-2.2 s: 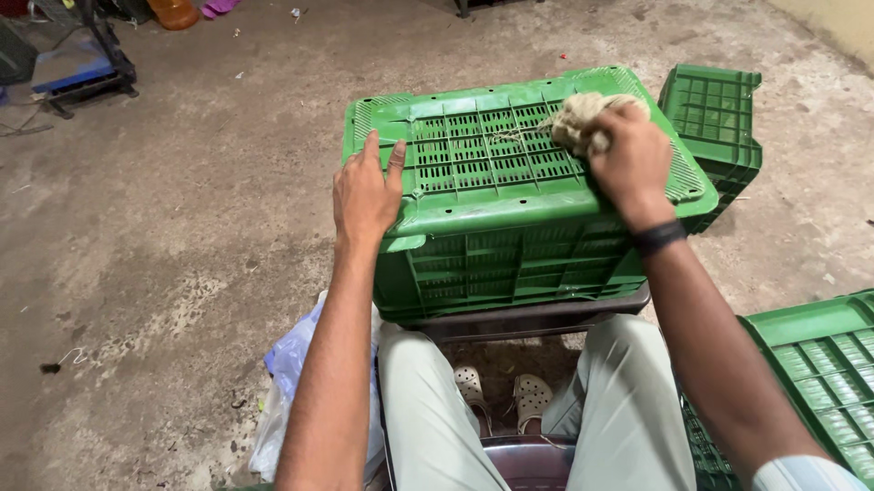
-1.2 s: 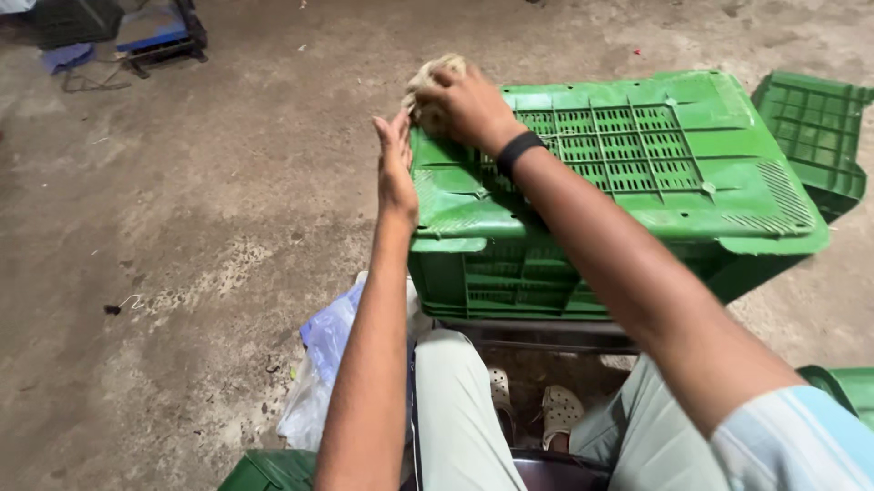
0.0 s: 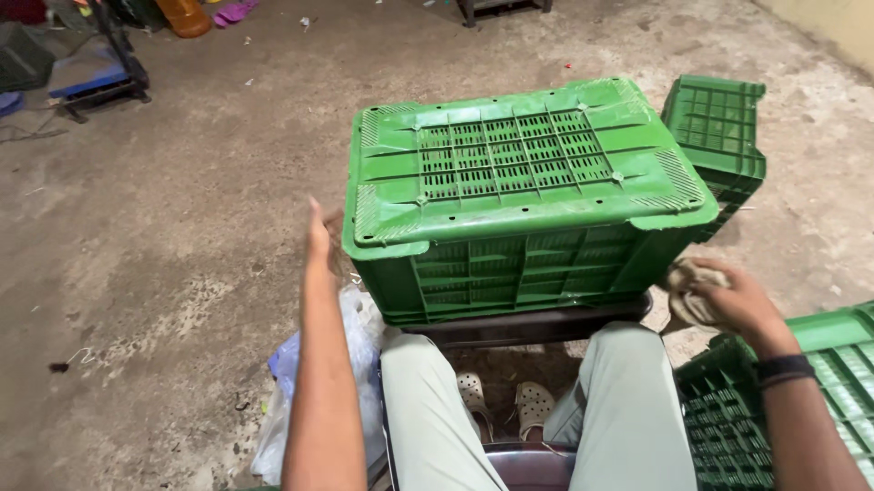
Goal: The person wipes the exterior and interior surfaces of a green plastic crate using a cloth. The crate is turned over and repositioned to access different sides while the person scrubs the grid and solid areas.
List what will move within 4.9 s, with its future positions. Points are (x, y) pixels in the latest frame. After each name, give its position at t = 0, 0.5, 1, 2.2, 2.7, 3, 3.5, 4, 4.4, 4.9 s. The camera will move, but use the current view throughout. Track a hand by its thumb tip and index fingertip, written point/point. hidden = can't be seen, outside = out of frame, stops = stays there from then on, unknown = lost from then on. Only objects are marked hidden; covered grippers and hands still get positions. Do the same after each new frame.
green plastic crate: (516, 205) (526, 209) (534, 175) (521, 214) (522, 202) (521, 204) (514, 208) (538, 205) (541, 193) (538, 198)
beige cloth: (694, 291) (682, 286) (758, 157) (637, 71) (710, 146) (639, 150) (568, 78) (635, 147) (567, 140) (597, 139)
left hand: (313, 202)/(348, 210) (377, 290)/(387, 279) (339, 174)/(370, 192) (603, 165)/(572, 139) (573, 131)/(554, 123) (572, 133)/(552, 125) (572, 115)/(542, 125) (423, 157)/(409, 137) (392, 156)/(371, 148) (382, 150)/(363, 146)
right hand: (695, 284)/(689, 260) (691, 251)/(680, 251) (757, 129)/(739, 136) (636, 83)/(630, 40) (734, 176)/(701, 144) (636, 189)/(614, 153) (549, 86)/(539, 58) (666, 169)/(615, 152) (544, 189)/(517, 150) (633, 177)/(590, 154)

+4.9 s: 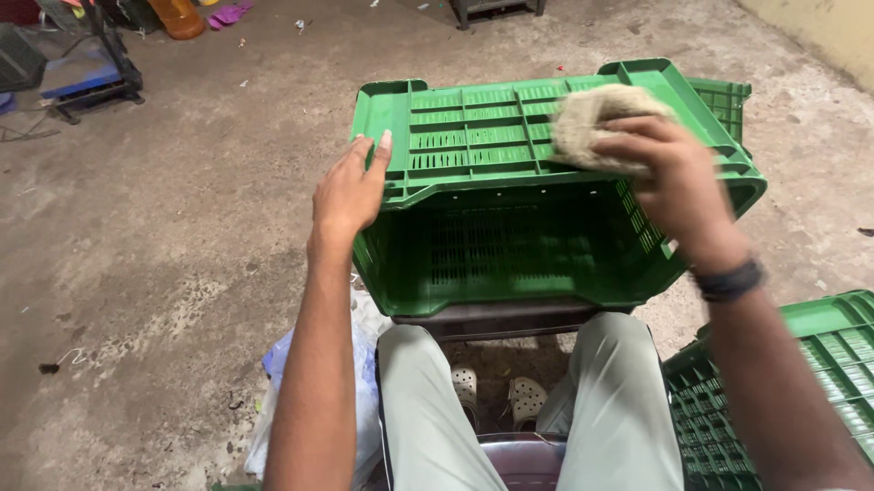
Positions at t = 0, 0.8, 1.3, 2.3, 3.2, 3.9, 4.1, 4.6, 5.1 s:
beige cloth: (604, 128) (381, 140) (381, 87) (568, 112) (590, 99) (501, 79) (582, 74) (443, 75) (592, 66)
left hand: (385, 140)/(364, 137) (319, 129)/(343, 126) (347, 131)/(338, 129) (382, 141)/(351, 142) (436, 122)/(422, 116) (427, 129)/(401, 125) (430, 129)/(401, 128) (412, 114)/(391, 118) (410, 114)/(388, 120)
right hand: (639, 168)/(597, 143) (394, 193)/(356, 181) (392, 130)/(360, 111) (558, 158)/(527, 120) (578, 143)/(557, 111) (501, 89)/(491, 73) (594, 82)/(584, 59) (406, 116)/(403, 110) (598, 99)/(591, 78)

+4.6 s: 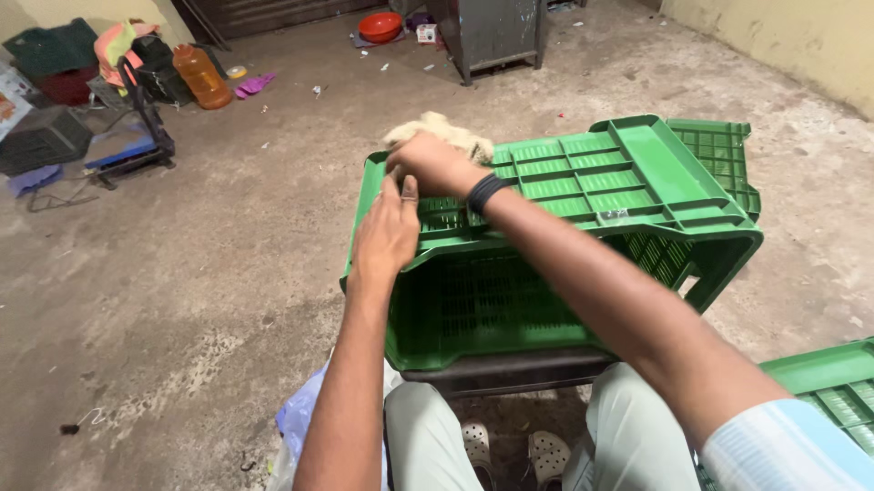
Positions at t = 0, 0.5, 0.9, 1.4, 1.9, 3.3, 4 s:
beige cloth: (440, 138) (582, 124) (502, 161) (541, 174) (563, 175) (507, 200) (454, 207)
left hand: (409, 179)/(390, 180) (407, 179)/(387, 183) (411, 182)/(390, 188) (407, 177)/(392, 191) (411, 181)/(393, 200) stops
right hand: (405, 176)/(403, 170) (591, 155)/(582, 135) (479, 202)/(455, 191) (577, 220)/(535, 194) (561, 206)/(553, 173) (562, 246)/(522, 229) (446, 262)/(411, 243)

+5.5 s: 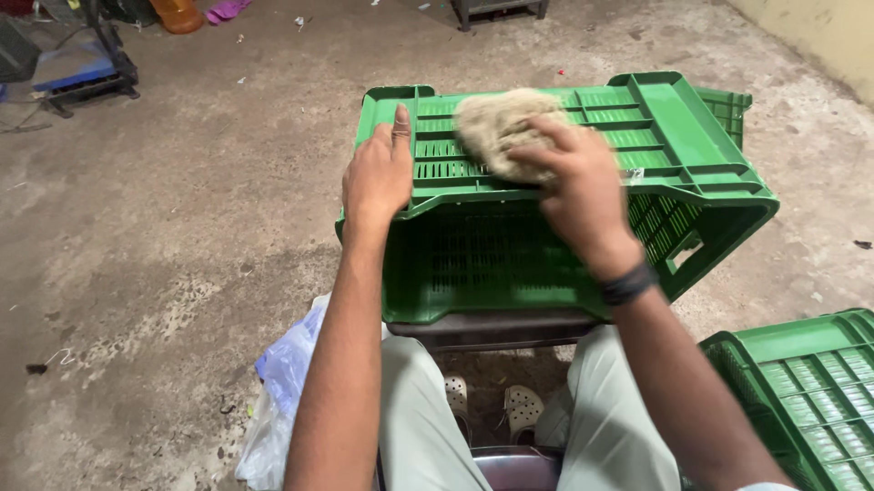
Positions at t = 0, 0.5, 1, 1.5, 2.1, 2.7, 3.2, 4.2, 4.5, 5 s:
beige cloth: (508, 131) (461, 129) (409, 100) (397, 88) (506, 151) (448, 118) (484, 93) (527, 74) (585, 70) (563, 78)
left hand: (402, 110)/(397, 138) (391, 108)/(392, 125) (344, 104)/(349, 103) (357, 107)/(353, 108) (351, 106)/(362, 117) (396, 111)/(380, 122) (386, 110)/(381, 123) (386, 111)/(386, 132) stops
right hand: (554, 181)/(517, 154) (451, 196)/(418, 171) (380, 158)/(366, 140) (378, 124)/(394, 120) (561, 187)/(525, 159) (436, 177)/(403, 141) (520, 111)/(492, 101) (548, 96)/(535, 79) (600, 97)/(585, 66) (549, 96)/(562, 81)

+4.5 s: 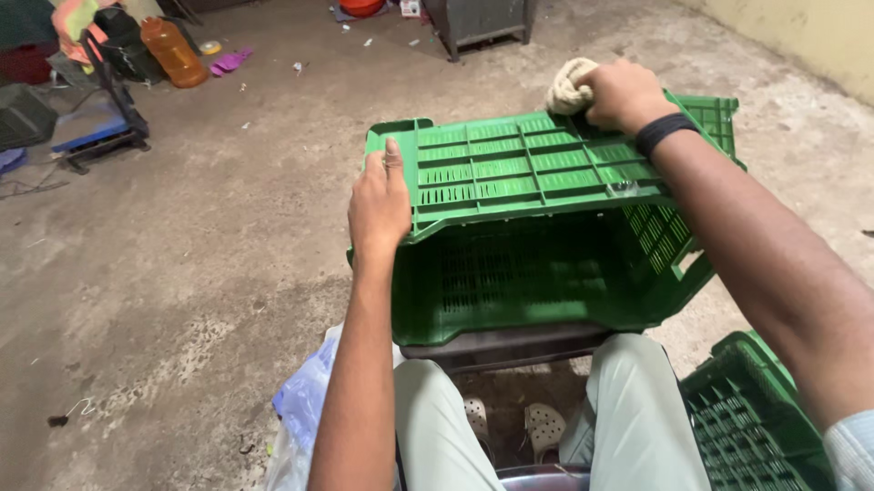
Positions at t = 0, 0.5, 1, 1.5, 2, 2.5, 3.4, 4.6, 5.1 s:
beige cloth: (574, 87) (553, 96) (421, 110) (540, 139) (505, 145) (589, 133) (439, 157) (438, 187) (615, 155)
left hand: (390, 144)/(391, 164) (390, 144)/(393, 163) (386, 139)/(383, 157) (389, 142)/(386, 159) (393, 141)/(392, 160) (386, 140)/(391, 164) (368, 143)/(376, 153) (339, 140)/(326, 151) (359, 136)/(350, 152)
right hand: (590, 111)/(573, 83) (541, 114)/(552, 99) (419, 150)/(411, 140) (573, 184)/(544, 154) (526, 182)/(507, 155) (601, 178)/(600, 140) (455, 203)/(438, 167) (509, 216)/(465, 211) (635, 203)/(614, 175)

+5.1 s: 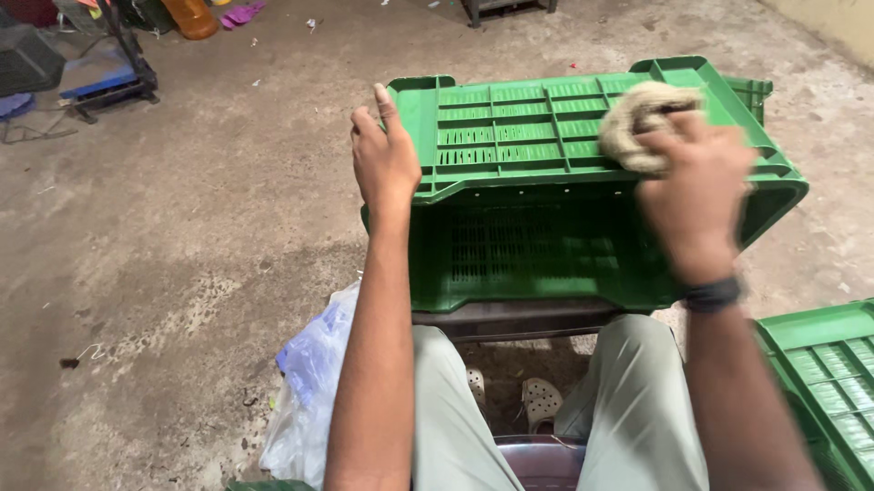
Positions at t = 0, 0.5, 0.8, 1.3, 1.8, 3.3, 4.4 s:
beige cloth: (646, 125) (505, 150) (756, 114) (449, 126) (433, 68) (625, 109) (687, 87)
left hand: (384, 92)/(372, 111) (390, 93)/(386, 117) (398, 93)/(392, 115) (391, 91)/(386, 98) (371, 91)/(371, 102) (382, 94)/(382, 129) (389, 95)/(381, 129)
right hand: (662, 178)/(644, 147) (553, 200)/(527, 171) (766, 165)/(766, 133) (471, 177)/(438, 139) (490, 94)/(458, 82) (671, 149)/(639, 136) (685, 136)/(669, 111)

